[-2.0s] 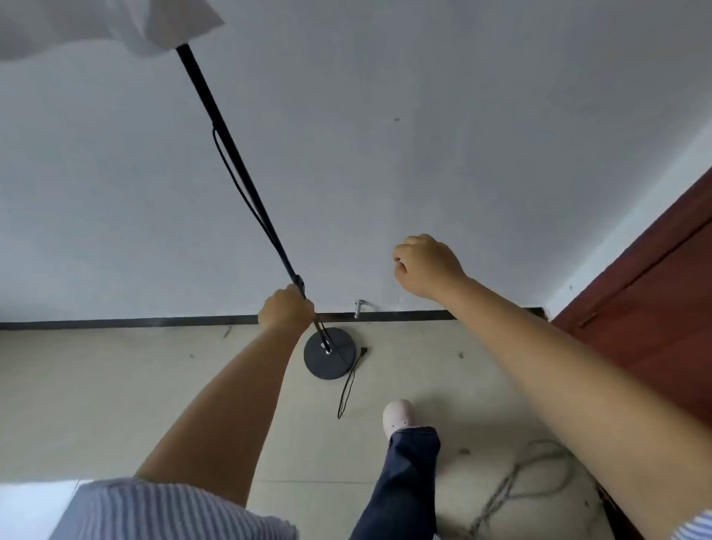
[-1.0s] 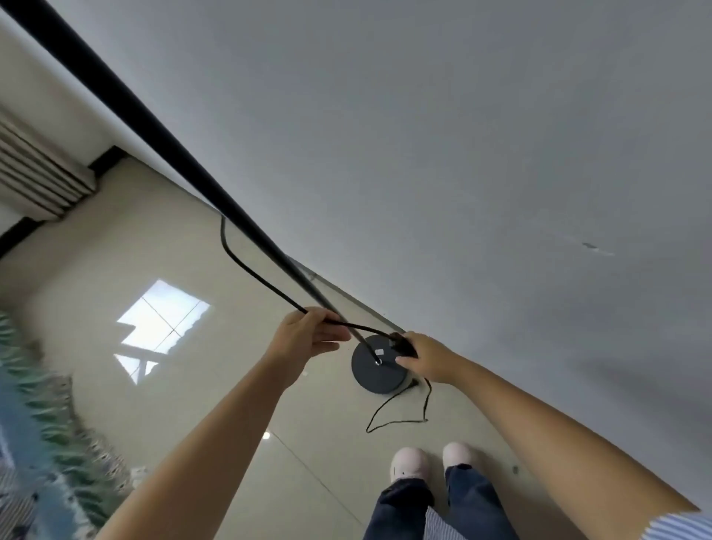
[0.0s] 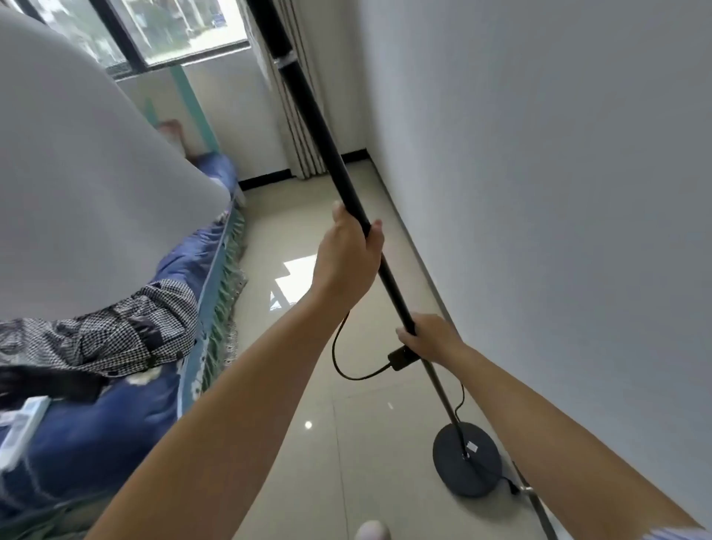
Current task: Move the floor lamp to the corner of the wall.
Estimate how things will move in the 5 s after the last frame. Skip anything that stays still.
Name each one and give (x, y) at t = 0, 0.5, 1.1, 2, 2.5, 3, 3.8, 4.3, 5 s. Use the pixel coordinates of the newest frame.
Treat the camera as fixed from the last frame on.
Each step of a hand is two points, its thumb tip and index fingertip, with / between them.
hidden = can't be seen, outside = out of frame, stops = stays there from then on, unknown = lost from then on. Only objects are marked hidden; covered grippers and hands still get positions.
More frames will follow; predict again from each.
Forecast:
black floor lamp with white shade: (376, 254) (244, 232) (226, 151) (231, 92) (241, 66) (264, 42) (302, 26) (315, 29) (316, 28)
black power cord with inline switch: (403, 357) (297, 316) (266, 214) (252, 132) (257, 102) (273, 74) (309, 59) (321, 60) (321, 50)
left hand: (372, 214)/(354, 209) (222, 200)/(212, 198) (212, 126)/(203, 122) (224, 77)/(220, 76) (237, 54)/(233, 52) (260, 29)/(260, 30) (300, 13)/(298, 11) (313, 13)/(311, 12) (319, 17)/(318, 17)
right hand: (399, 330)/(410, 336) (287, 293)/(290, 293) (260, 204)/(262, 200) (251, 128)/(251, 124) (257, 100)/(255, 94) (274, 72)/(273, 67) (308, 53)/(311, 57) (319, 51)/(324, 53) (320, 50)/(323, 46)

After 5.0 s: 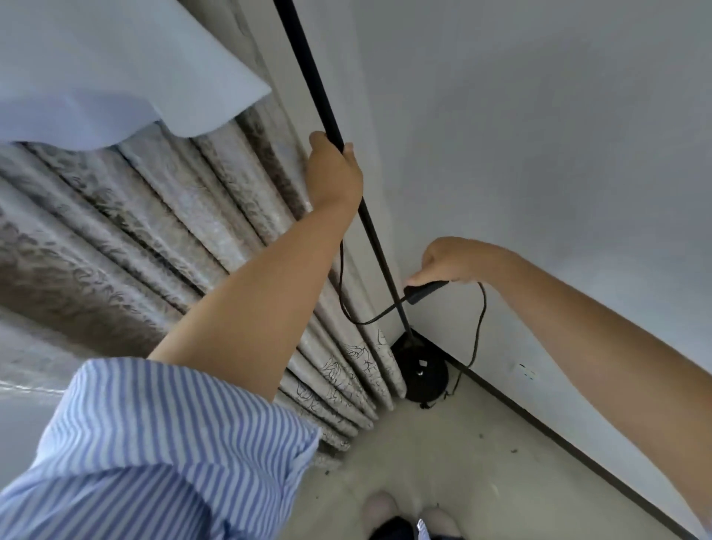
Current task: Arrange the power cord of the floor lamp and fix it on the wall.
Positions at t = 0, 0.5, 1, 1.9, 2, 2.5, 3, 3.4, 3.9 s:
black floor lamp with white shade: (358, 200) (393, 214) stops
black power cord with inline switch: (424, 291) (462, 342) outside outside (607, 510) (527, 333) (488, 324) stops
left hand: (342, 143)/(328, 140) (396, 344)/(419, 317) (456, 533)/(496, 471) (533, 522)/(552, 481) (533, 465)/(551, 441) (491, 336)/(484, 340) (459, 321)/(462, 322) (461, 310)/(461, 317) (453, 319)/(455, 328)
right hand: (408, 284)/(439, 277) (499, 365)/(478, 339) outside outside outside (551, 343)/(546, 356) (504, 328)/(500, 328) (496, 321)/(496, 321) (499, 321)/(499, 321)

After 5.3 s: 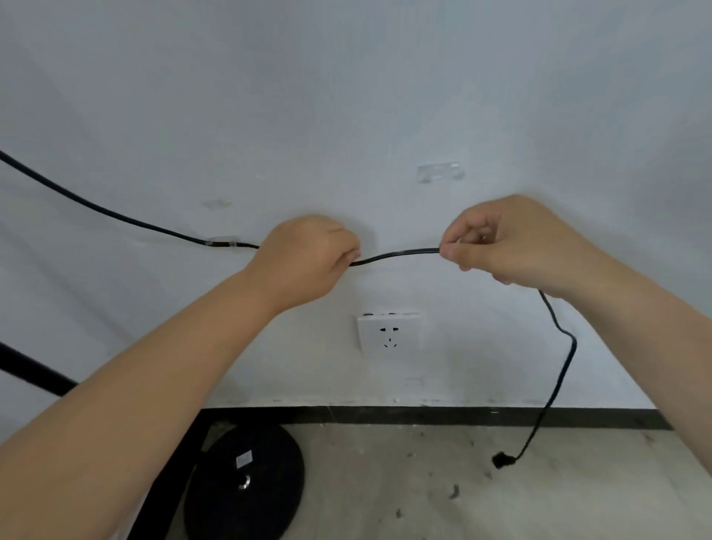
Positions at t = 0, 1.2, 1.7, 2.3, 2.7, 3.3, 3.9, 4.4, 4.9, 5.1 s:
black power cord with inline switch: (392, 255) (432, 184) (439, 186) (453, 154) (472, 175) (486, 218) (496, 229) (487, 223) (498, 244) (510, 292)
left hand: (353, 246)/(344, 253) (414, 183)/(411, 174) (423, 189)/(415, 178) (427, 178)/(427, 171) (436, 177)/(435, 165) (525, 264)/(533, 286) (523, 255)/(529, 288) (523, 270)/(521, 275) (452, 308)/(459, 296) (416, 355)/(420, 346)
right hand: (436, 248)/(440, 255) (455, 166)/(446, 170) (458, 176)/(443, 167) (479, 150)/(498, 148) (505, 195)/(495, 198) (525, 307)/(526, 325) (536, 295)/(550, 322) (531, 305)/(521, 322) (504, 331)/(492, 332) (495, 345)/(490, 344)

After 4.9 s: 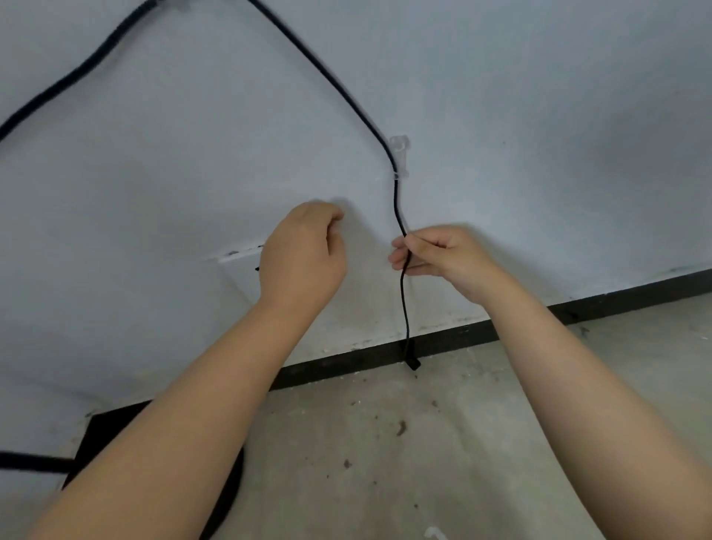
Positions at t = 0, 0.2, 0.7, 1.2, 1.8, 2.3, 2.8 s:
black power cord with inline switch: (373, 131) (403, 193) (393, 247) (378, 257) (384, 259) (394, 256) (431, 236)
left hand: (326, 219)/(335, 206) (307, 291)/(314, 281) (316, 368)/(315, 349) (308, 345)/(314, 346) (314, 338)/(319, 339) (298, 373)/(302, 352) (311, 357)/(307, 350)
right hand: (403, 241)/(389, 244) (399, 261)/(392, 260) (348, 312)/(340, 321) (335, 317)/(336, 328) (347, 310)/(348, 324) (359, 309)/(361, 326) (386, 315)/(385, 333)

